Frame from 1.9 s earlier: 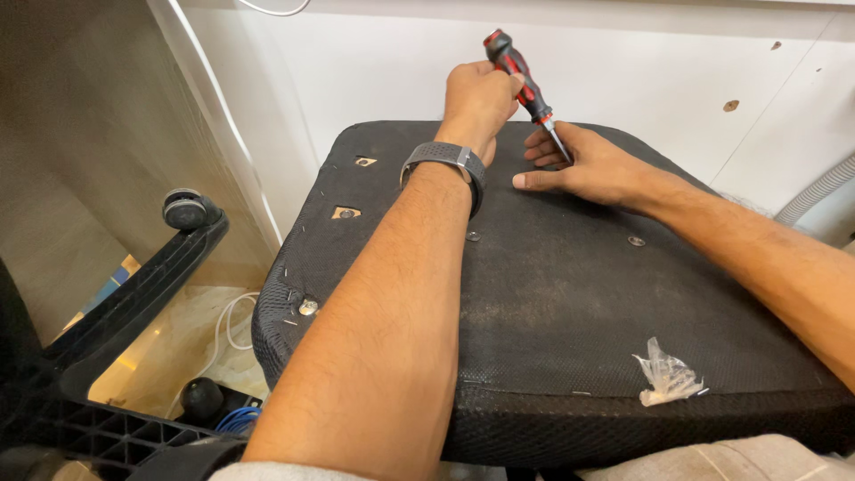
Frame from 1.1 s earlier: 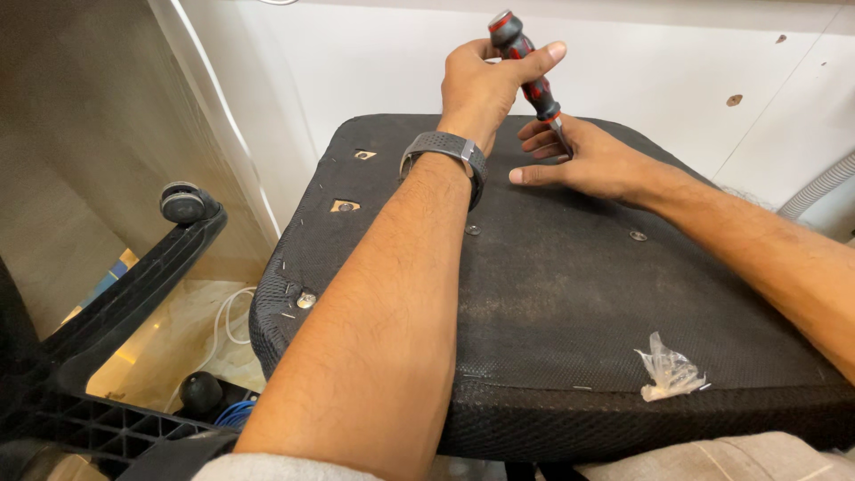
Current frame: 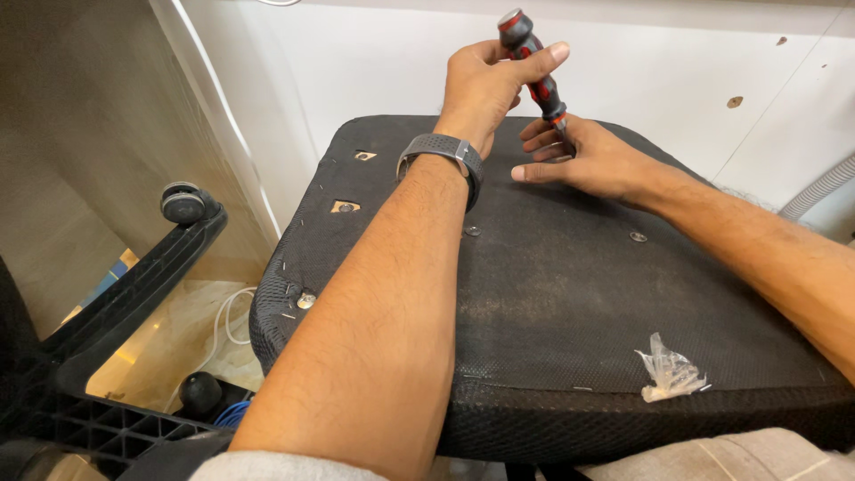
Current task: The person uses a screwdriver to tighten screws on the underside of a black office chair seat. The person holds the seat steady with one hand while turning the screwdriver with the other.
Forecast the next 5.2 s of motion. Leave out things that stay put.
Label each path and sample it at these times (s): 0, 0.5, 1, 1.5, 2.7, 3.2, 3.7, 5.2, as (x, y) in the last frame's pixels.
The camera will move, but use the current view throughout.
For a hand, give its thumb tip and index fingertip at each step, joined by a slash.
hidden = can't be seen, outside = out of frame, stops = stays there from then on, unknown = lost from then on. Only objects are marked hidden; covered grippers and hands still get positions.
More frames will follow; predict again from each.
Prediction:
red and black screwdriver: (545, 91) (544, 91) (535, 94) (525, 108) (527, 103) (538, 103) (555, 94) (534, 102)
left hand: (550, 57)/(536, 64) (533, 62)/(525, 52) (529, 60)/(530, 65) (515, 66)/(521, 74) (543, 57)/(524, 73) (554, 54)/(537, 73) (545, 60)/(524, 54) (545, 54)/(535, 66)

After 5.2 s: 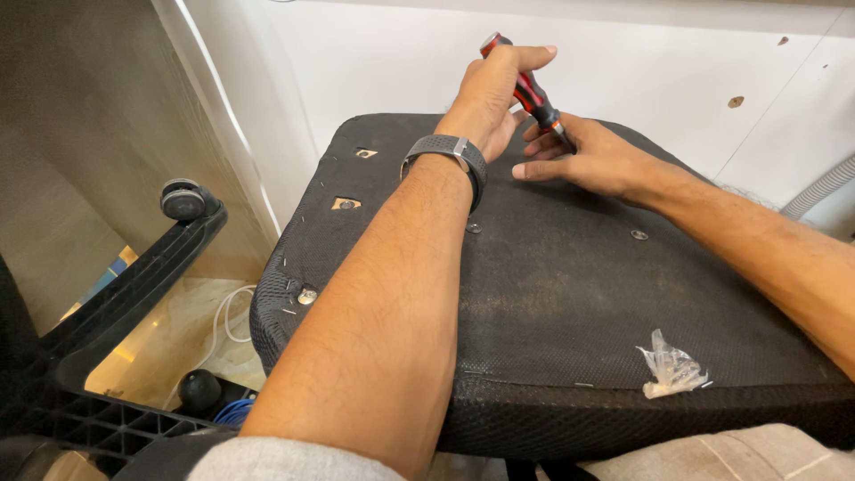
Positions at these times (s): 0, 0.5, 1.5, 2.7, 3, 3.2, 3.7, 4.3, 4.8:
red and black screwdriver: (534, 100) (536, 102) (541, 97) (561, 89) (530, 105) (541, 97) (561, 101) (633, 79) (613, 88)
left hand: (546, 51)/(535, 64) (557, 49)/(527, 78) (554, 62)/(533, 83) (556, 63)/(541, 54) (541, 57)/(534, 76) (534, 67)/(536, 69) (580, 53)/(559, 89) (541, 68)/(540, 60) (549, 171)/(532, 171)
right hand: (520, 176)/(531, 144) (520, 176)/(532, 145) (520, 174)/(534, 143) (525, 168)/(541, 138) (520, 182)/(538, 141) (523, 175)/(542, 137) (542, 127)/(546, 111) (659, 52)/(637, 50) (619, 74)/(623, 53)

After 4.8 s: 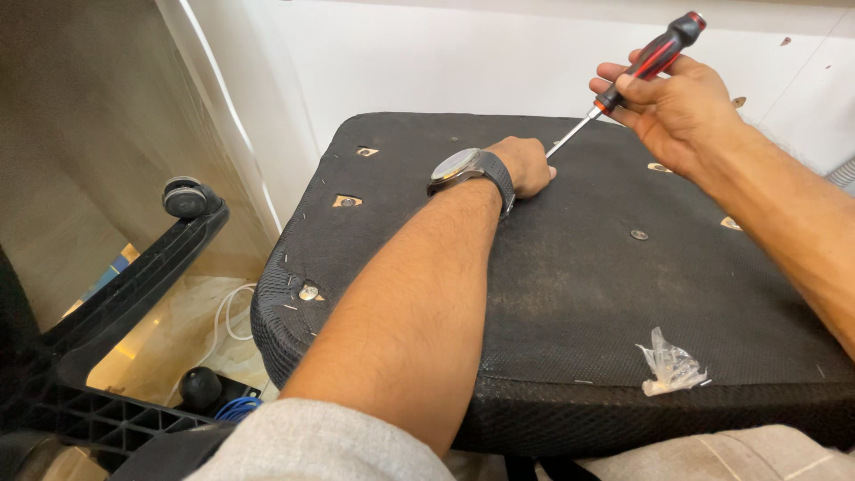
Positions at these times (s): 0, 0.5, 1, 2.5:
red and black screwdriver: (619, 91) (605, 103) (614, 105) (607, 102)
right hand: (624, 78)/(628, 57) (625, 89)/(622, 80) (623, 84)/(625, 84) (609, 89)/(610, 78)

